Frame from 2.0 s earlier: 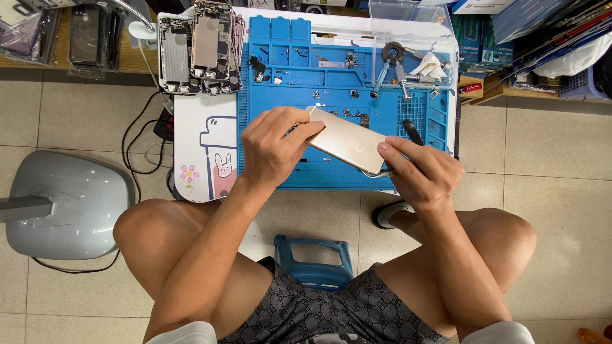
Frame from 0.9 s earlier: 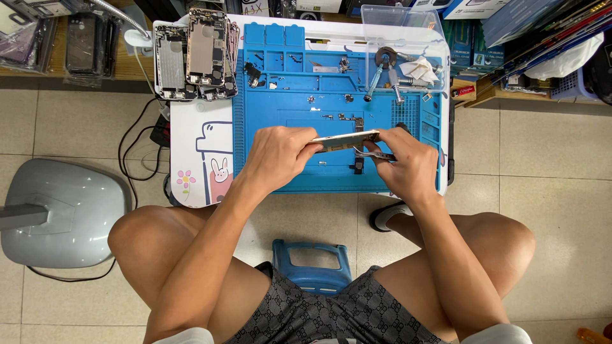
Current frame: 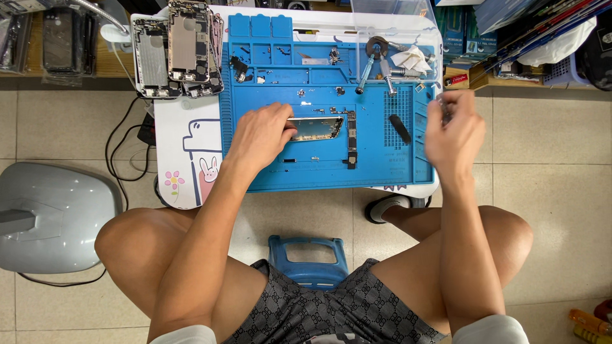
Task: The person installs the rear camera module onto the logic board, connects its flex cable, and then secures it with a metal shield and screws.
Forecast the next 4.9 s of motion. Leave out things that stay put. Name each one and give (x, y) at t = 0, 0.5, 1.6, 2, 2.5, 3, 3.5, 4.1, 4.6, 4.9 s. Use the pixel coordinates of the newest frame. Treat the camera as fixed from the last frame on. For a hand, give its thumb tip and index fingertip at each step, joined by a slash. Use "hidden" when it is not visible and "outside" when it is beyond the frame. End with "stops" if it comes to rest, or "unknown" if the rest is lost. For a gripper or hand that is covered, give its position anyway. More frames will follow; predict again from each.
metal tweezers: (446, 110) (415, 100) hidden hidden hidden (387, 113) stops
blue precision screwdriver: (365, 74) (365, 74) (365, 74) (365, 74) (372, 91) (366, 126) (352, 132) (347, 129) (336, 125) (335, 123)
left hand: (292, 132)/(289, 124) (293, 132)/(301, 116) (310, 141)/(314, 119) (310, 141)/(313, 123) (312, 137)/(313, 121) (309, 136)/(309, 125) stops
right hand: (437, 103)/(441, 100) (421, 107)/(417, 101) (393, 86)/(390, 80) (363, 91)/(354, 81) (360, 90)/(363, 81) (364, 122)/(370, 123) (348, 130)/(355, 129) (344, 127)/(348, 121) (328, 119)/(333, 117) (329, 118)/(332, 117)

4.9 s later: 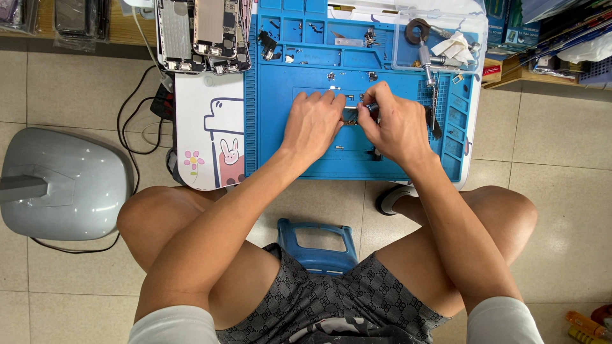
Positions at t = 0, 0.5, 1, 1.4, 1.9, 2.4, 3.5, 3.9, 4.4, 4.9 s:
blue precision screwdriver: (370, 111) (368, 111) (367, 110) (363, 102) (360, 99) (361, 98) (360, 101) stops
right hand: (364, 105)/(368, 104) (362, 107)/(364, 106) (359, 106)/(363, 105) (358, 94)/(359, 95) (357, 95)/(357, 90) (358, 94)/(359, 87) (360, 98)/(358, 93) (358, 99)/(355, 92) stops

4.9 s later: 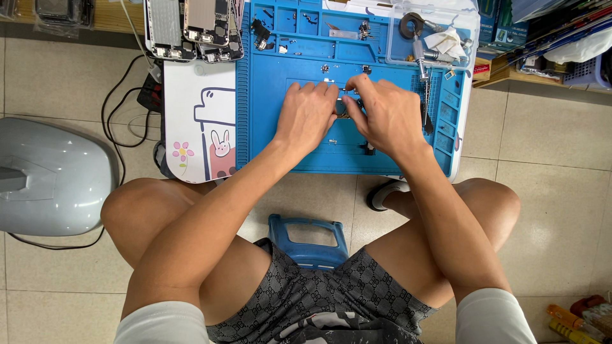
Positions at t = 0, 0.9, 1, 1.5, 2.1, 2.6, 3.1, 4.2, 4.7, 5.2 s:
blue precision screwdriver: (356, 97) (368, 100) (371, 103) (376, 117) (375, 116) (372, 124) stops
right hand: (350, 94)/(349, 88) (358, 99)/(357, 88) (360, 99)/(361, 88) (375, 108)/(376, 106) (374, 107)/(374, 111) (366, 111)/(374, 122) (358, 112)/(370, 127) (353, 119)/(358, 113) (355, 117)/(360, 111) (357, 114)/(362, 109)

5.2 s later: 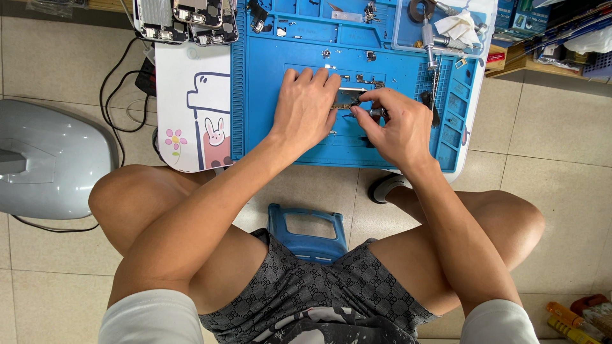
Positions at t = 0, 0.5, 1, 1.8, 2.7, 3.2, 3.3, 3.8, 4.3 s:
blue precision screwdriver: (374, 114) (374, 112) (373, 109) (357, 98) (351, 94) (341, 82) stops
left hand: (334, 109)/(333, 94) (337, 118)/(336, 88) (336, 119)/(336, 85) (327, 97)/(335, 85) (317, 87)/(332, 86) (318, 101)/(326, 84) (315, 103)/(325, 83) (316, 101)/(326, 86) (322, 100)/(325, 85)
right hand: (356, 103)/(361, 98) (356, 103)/(360, 97) (353, 102)/(360, 88) (343, 90)/(350, 84) (339, 87)/(343, 79) (338, 79)/(336, 74) (338, 83)/(331, 73) (340, 85)/(336, 75) (341, 76)/(340, 70)

